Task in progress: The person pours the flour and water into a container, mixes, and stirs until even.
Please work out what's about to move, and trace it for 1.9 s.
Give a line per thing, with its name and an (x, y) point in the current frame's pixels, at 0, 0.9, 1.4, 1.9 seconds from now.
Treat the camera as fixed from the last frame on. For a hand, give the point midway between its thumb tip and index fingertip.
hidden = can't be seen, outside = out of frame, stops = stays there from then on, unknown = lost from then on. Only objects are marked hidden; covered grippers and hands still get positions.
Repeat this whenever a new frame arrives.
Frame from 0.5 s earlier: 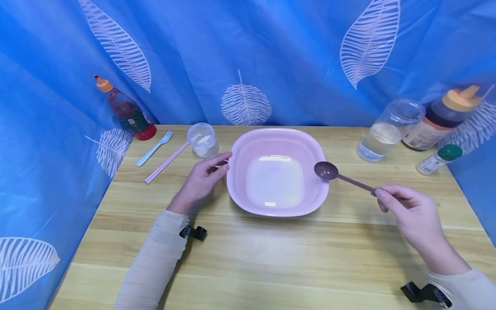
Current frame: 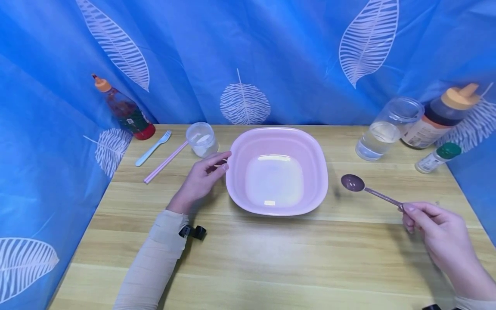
brown long-handled measuring spoon: (376, 194) (365, 208) stops
right hand: (406, 209) (393, 225) (398, 223) (389, 208)

